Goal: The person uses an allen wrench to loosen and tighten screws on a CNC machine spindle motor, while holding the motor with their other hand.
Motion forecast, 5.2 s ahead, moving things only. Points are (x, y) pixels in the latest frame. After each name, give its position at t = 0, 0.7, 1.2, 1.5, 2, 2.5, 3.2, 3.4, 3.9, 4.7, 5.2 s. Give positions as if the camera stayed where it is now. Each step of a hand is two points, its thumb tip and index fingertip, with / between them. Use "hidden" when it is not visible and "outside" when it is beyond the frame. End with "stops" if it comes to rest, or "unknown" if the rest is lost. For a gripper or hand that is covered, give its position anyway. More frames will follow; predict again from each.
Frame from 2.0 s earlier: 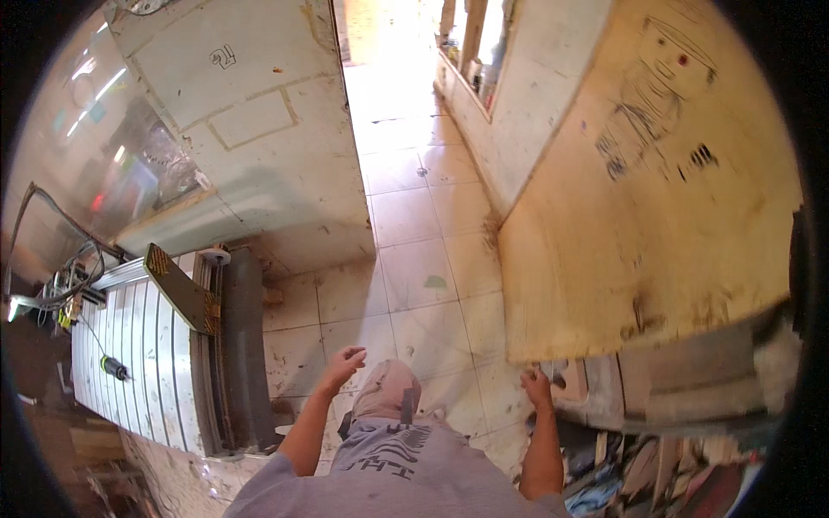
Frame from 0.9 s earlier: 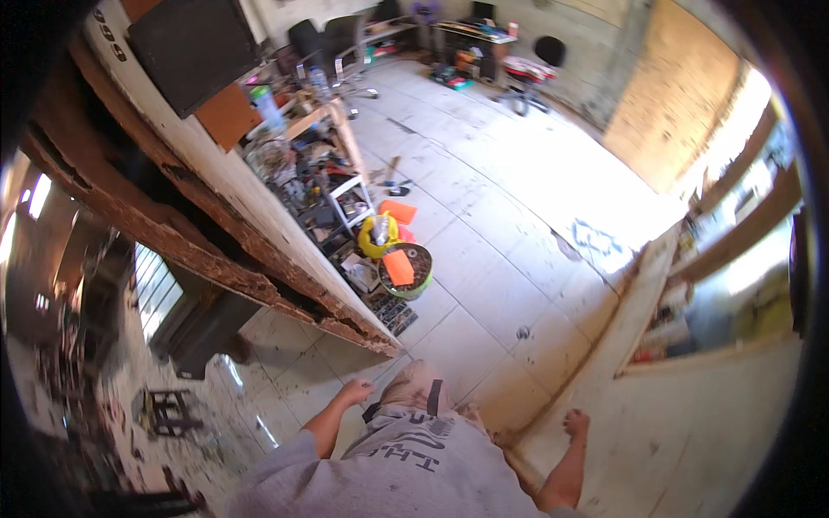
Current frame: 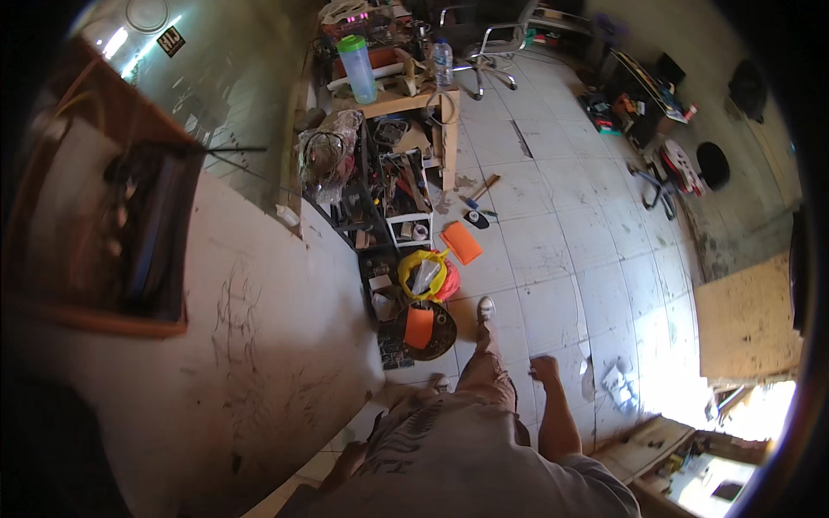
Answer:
long metal allen wrench: hidden hidden hidden hidden hidden (363, 496) (220, 474) (197, 459) (149, 367) (123, 265) (154, 210)
left hand: (374, 451)/(370, 449) (460, 430)/(463, 439) (501, 445)/(506, 453) (499, 454)/(503, 459) (458, 475)/(455, 474) (352, 504)/(353, 493) (230, 478)/(234, 478) (205, 461)/(209, 462) (148, 384)/(153, 384) (143, 314)/(144, 318) (147, 198)/(148, 200)
right hand: (529, 362)/(528, 366) (397, 167)/(398, 170) (390, 187)/(388, 187) (396, 183)/(393, 183) (467, 277)/(467, 280) (383, 472)/(386, 463) (227, 472)/(234, 470) (206, 458)/(214, 458) (156, 362)/(161, 364) (131, 266)/(134, 271) (168, 220)/(171, 224)

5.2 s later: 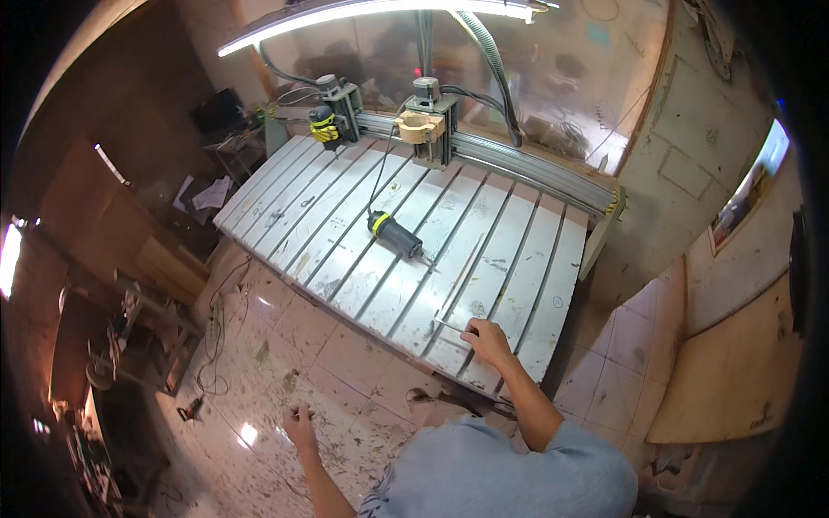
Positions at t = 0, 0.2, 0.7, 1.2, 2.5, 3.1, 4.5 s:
black spindle motor with yellow-green band: (395, 236) (395, 236) (395, 236) (395, 236) (409, 61) (422, 82) (425, 95)
long metal allen wrench: (455, 328) (430, 313) (415, 302) (396, 276) stops
left hand: (302, 404)/(305, 408) (304, 356)/(306, 360) (320, 253)/(321, 258) (338, 235)/(339, 241) (368, 180)/(374, 180) (367, 184)/(373, 186) (426, 139)/(437, 157)
right hand: (463, 336)/(470, 335) (442, 324)/(449, 322) (437, 327)/(444, 324) (419, 268)/(433, 266) (391, 71)/(429, 54) (407, 83)/(440, 76) (412, 101)/(446, 94)

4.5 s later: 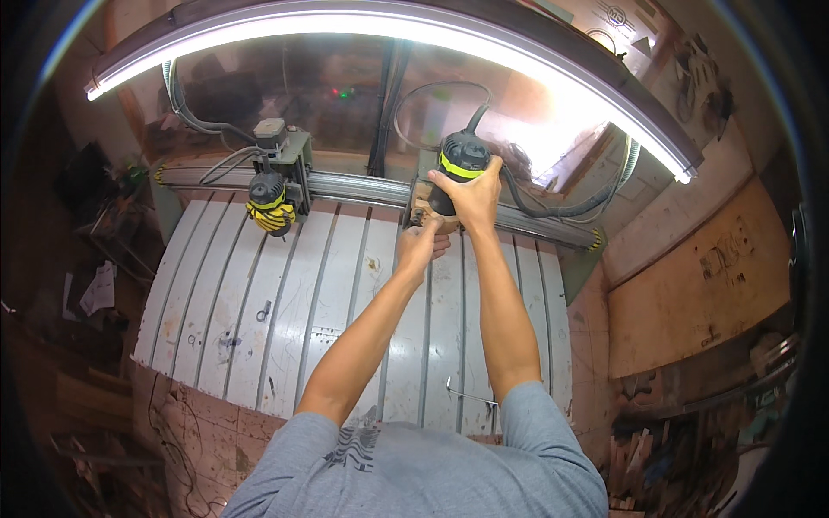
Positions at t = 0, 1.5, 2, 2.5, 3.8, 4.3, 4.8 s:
long metal allen wrench: (470, 396) (470, 396) (470, 396) (470, 396) hidden (485, 283) (482, 277)
left hand: (440, 218)/(441, 231) (441, 218)/(438, 232) (441, 220)/(439, 232) (443, 222)/(436, 236) (483, 183)/(444, 152) stops
right hand: (435, 174)/(477, 163) (441, 179)/(479, 146) (443, 181)/(476, 146) (444, 185)/(478, 150) (469, 376)/(470, 352) (494, 301)/(503, 306) (487, 291)/(493, 298)

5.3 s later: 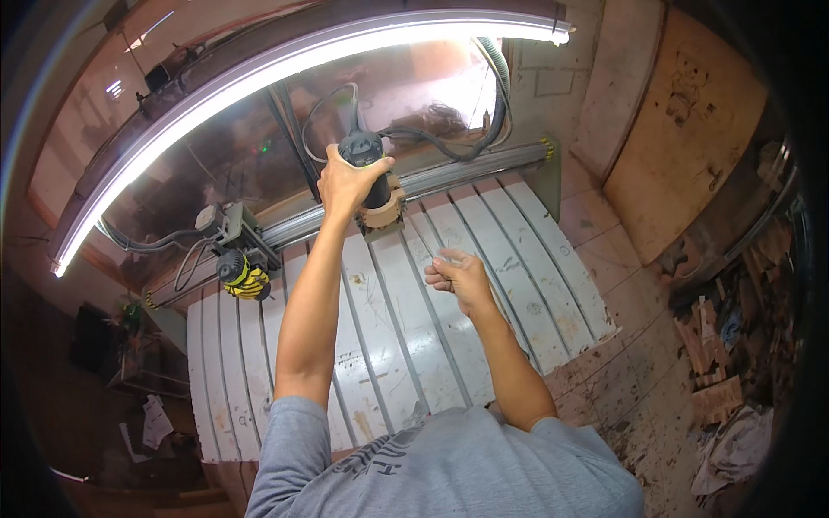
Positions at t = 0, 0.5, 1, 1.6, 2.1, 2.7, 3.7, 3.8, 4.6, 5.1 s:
long metal allen wrench: (429, 242) (424, 238) (382, 261) (379, 264) (363, 263) (373, 265) (373, 260) (373, 262) (412, 248) (419, 242)
right hand: (436, 258)/(437, 252) (436, 262)/(439, 264) (392, 274)/(387, 275) (381, 279)/(383, 279) (359, 280)/(362, 293) (370, 277)/(383, 292) (368, 271)/(384, 287) (369, 272)/(385, 286) (400, 256)/(414, 277) (418, 246)/(430, 268)

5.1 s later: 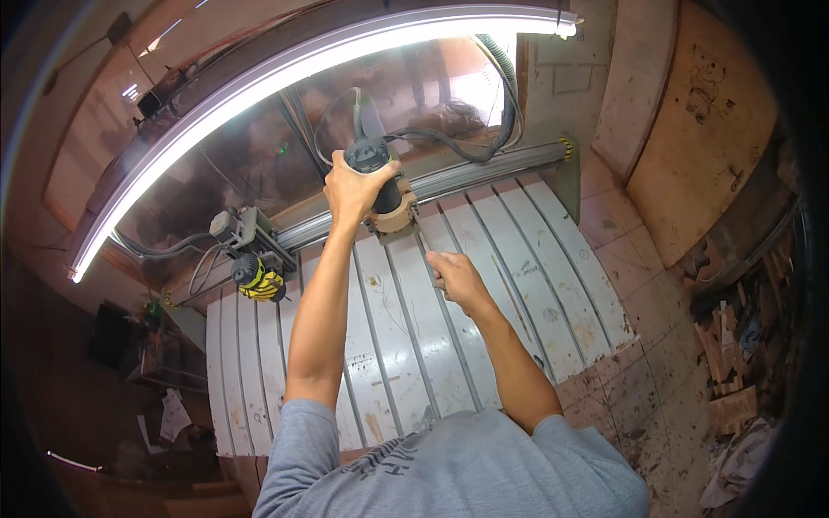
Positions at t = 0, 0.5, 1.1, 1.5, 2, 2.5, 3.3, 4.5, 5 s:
black spindle motor with yellow-green band: (372, 167) (374, 165) (377, 179) stops
long metal allen wrench: (426, 250) (431, 245) (430, 245) (430, 245) (431, 241) (424, 244) (439, 244) (421, 268) (399, 271)
left hand: (397, 164)/(357, 161) (396, 165)/(355, 161) (403, 182)/(361, 178) (406, 193)/(362, 192) (403, 191)/(362, 188) (406, 191)/(363, 187) (406, 191)/(364, 187) (402, 196)/(364, 179) (403, 195)/(363, 178)
right hand: (430, 251)/(442, 273) (430, 253)/(441, 270) (428, 252)/(445, 273) (427, 256)/(445, 273) (437, 243)/(428, 267) (417, 282)/(428, 249) (449, 255)/(431, 257) (426, 281)/(427, 285) (401, 282)/(411, 286)

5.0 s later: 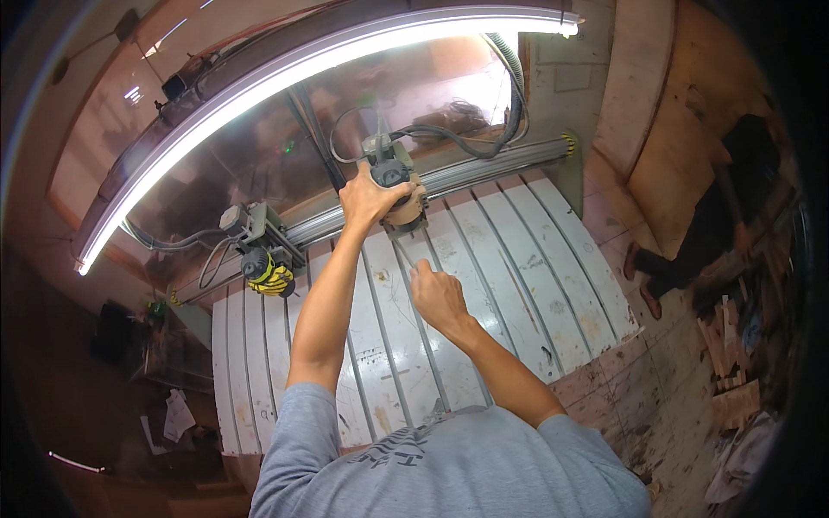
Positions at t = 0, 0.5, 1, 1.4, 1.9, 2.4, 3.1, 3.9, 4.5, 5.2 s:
long metal allen wrench: (409, 263) (410, 261) (406, 256) (406, 262) (396, 268) (385, 265) (413, 288) (404, 261) (396, 260) (392, 267)
right hand: (412, 274)/(422, 278) (412, 271)/(422, 274) (408, 270)/(418, 274) (408, 275)/(416, 278) (395, 276)/(400, 281) (391, 277)/(398, 279) (414, 297)/(418, 305) (407, 274)/(416, 282) (393, 273)/(400, 282) (387, 270)/(389, 288)

